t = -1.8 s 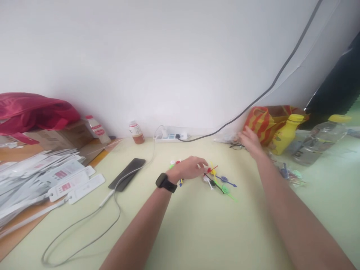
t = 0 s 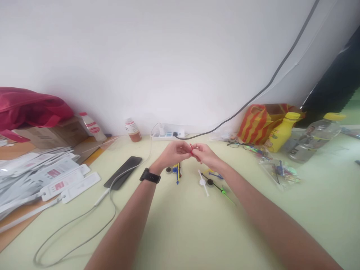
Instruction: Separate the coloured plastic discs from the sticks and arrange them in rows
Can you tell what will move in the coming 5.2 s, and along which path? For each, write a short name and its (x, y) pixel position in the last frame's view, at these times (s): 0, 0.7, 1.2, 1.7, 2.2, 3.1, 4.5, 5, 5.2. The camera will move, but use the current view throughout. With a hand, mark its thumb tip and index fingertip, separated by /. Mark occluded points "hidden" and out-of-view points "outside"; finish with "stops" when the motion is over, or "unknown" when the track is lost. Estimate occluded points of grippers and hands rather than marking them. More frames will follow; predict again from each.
red plastic disc: (190, 149) (183, 162) stops
red plastic stick: (192, 149) (202, 159) stops
yellow plastic disc: hidden hidden hidden hidden hidden hidden (194, 153) (195, 164) (190, 162)
yellow plastic stick: hidden hidden hidden (203, 159) (203, 159) (203, 159) (196, 151) hidden hidden
blue plastic stick: (178, 176) (178, 176) (178, 176) (178, 176) (176, 180) (171, 179) stops
left hand: (192, 155)/(192, 153) (184, 162)/(182, 156) (180, 161)/(177, 160) (182, 166)/(179, 158) (183, 172)/(183, 154) (183, 166)/(182, 157) (197, 159)/(196, 158) (196, 167)/(198, 165) (191, 164)/(192, 164)
right hand: (191, 152)/(190, 152) (213, 174)/(211, 170) (212, 170)/(210, 168) (209, 163)/(208, 162) (210, 164)/(208, 162) (209, 162)/(208, 161) (196, 157)/(194, 156) (212, 161)/(212, 157) (218, 175)/(220, 168)

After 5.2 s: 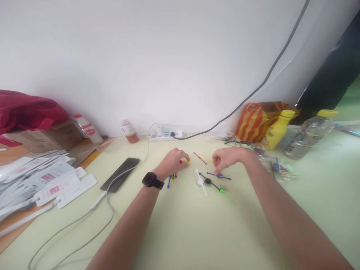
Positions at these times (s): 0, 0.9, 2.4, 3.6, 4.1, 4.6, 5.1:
blue plastic disc: (219, 175) (194, 148) (181, 166) stops
blue plastic stick: (219, 175) (195, 148) hidden hidden (206, 164) stops
white plastic disc: (200, 181) (200, 181) (191, 159) (188, 167) stops
white plastic stick: (201, 183) (201, 183) (191, 160) hidden (202, 170) stops
black plastic disc: (208, 181) (208, 181) (208, 181) (207, 180) (195, 150) (184, 175) (180, 173)
black plastic stick: (210, 182) (210, 182) (210, 182) (208, 181) (195, 151) (203, 165) (203, 166)
left hand: (188, 164)/(190, 164) (197, 154)/(196, 149) (186, 158)/(187, 155) (189, 171)/(188, 169) (199, 155)/(199, 151) (185, 182)/(189, 181) (184, 174)/(183, 167)
right hand: (216, 174)/(217, 167) (188, 150)/(191, 147) (193, 165)/(195, 165) (210, 185)/(209, 180) (197, 151)/(196, 149) (201, 163)/(200, 159) (220, 194)/(216, 185)

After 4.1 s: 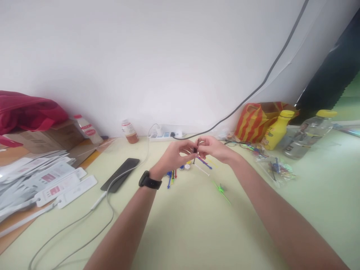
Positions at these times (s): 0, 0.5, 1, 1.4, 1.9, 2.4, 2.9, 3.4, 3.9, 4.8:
blue plastic stick: (206, 164) (206, 164) (206, 164) (206, 164) (206, 164) (206, 164) (206, 164) (202, 166) (195, 173) (193, 172)
white plastic stick: (202, 170) (202, 170) (202, 170) (202, 170) (202, 170) (202, 170) (202, 170) (201, 171) (193, 175) (192, 177)
black plastic disc: (195, 150) (185, 175) (180, 174) stops
black plastic stick: (196, 151) (203, 165) (203, 166) (203, 166) (203, 166) (203, 166) (203, 166) (202, 168) (198, 171) (192, 175)
green plastic disc: (221, 189) (221, 189) (221, 190) (199, 150) (192, 143) (192, 158) (187, 174) stops
green plastic stick: (224, 194) (224, 194) (224, 194) (199, 152) (195, 142) (195, 156) (195, 171) (195, 171) (191, 174) hidden
left hand: (199, 155)/(199, 151) (185, 182)/(189, 181) (184, 174)/(183, 168) (194, 153)/(192, 150) (197, 146)/(195, 143) (196, 169)/(193, 167) (187, 178)/(187, 173) (183, 159)/(182, 155) (174, 162)/(168, 162) (175, 164)/(171, 162)
right hand: (197, 151)/(196, 150) (202, 163)/(200, 159) (220, 194)/(216, 185) (199, 152)/(201, 151) (193, 144)/(194, 144) (196, 157)/(193, 155) (202, 155)/(203, 152) (198, 164)/(199, 162) (192, 169)/(193, 169) (190, 159)/(188, 158)

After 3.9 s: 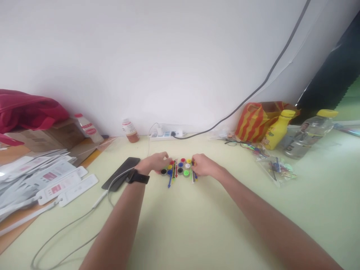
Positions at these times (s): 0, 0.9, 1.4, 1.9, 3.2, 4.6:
black plastic stick: (199, 170) (193, 174) (192, 172) (192, 172) hidden hidden
clear plastic bag: (277, 169) (277, 169) (275, 168) (262, 170) (232, 136) (219, 138)
green plastic disc: hidden hidden hidden (269, 165) (207, 174) (212, 172)
blue plastic disc: hidden hidden hidden (256, 168) (203, 166) hidden
blue plastic stick: hidden hidden hidden (256, 165) (204, 166) hidden
left hand: (174, 161)/(169, 161) (176, 163)/(172, 161) (171, 151)/(170, 149) (183, 154)/(181, 152) (201, 166)/(201, 164) (214, 177)/(214, 173)
right hand: (192, 169)/(193, 168) (190, 159)/(188, 158) (253, 148)/(254, 150) (255, 150)/(261, 149) (239, 132)/(239, 133) (219, 141)/(224, 129)

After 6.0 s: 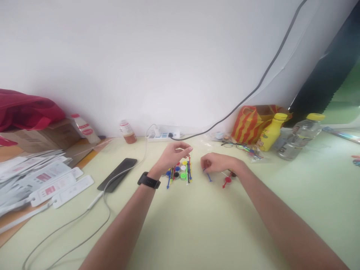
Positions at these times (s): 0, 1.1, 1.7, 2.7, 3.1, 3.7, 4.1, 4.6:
green plastic stick: hidden hidden hidden (200, 156) (203, 157) (206, 163) stops
blue plastic disc: (207, 172) (221, 173) (217, 165) (207, 172) (205, 169) (203, 164) stops
blue plastic stick: (209, 176) (221, 175) (215, 164) (203, 156) (205, 159) (208, 166) stops
small pale blue round gadget: hidden hidden hidden hidden hidden (219, 135) (219, 135) (225, 131)
left hand: (194, 149)/(192, 151) (203, 163)/(201, 162) (196, 157)/(198, 156) (209, 176)/(209, 176) (205, 172)/(204, 175) (204, 167)/(206, 165) (204, 167)/(205, 164) (201, 166)/(204, 162)
right hand: (208, 174)/(206, 172) (209, 160)/(206, 156) (218, 171)/(218, 166) (205, 160)/(199, 153) (208, 162)/(209, 165) (233, 135)/(230, 131) (225, 136)/(222, 132) unknown

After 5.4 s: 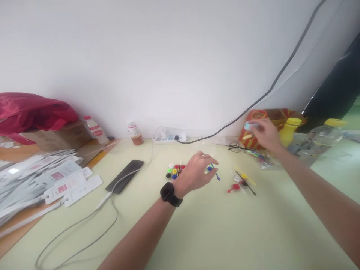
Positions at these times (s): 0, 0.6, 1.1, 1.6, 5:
small pale blue round gadget: (249, 126) (324, 198) (326, 213) (324, 213) (311, 218)
left hand: (217, 170)/(220, 167) (341, 217)/(323, 181) (341, 232)/(333, 205) (335, 236)/(331, 212) (326, 236)/(313, 208)
right hand: (251, 127)/(249, 124) (327, 214)/(321, 186) (334, 222)/(335, 218) (328, 221)/(330, 218) unknown

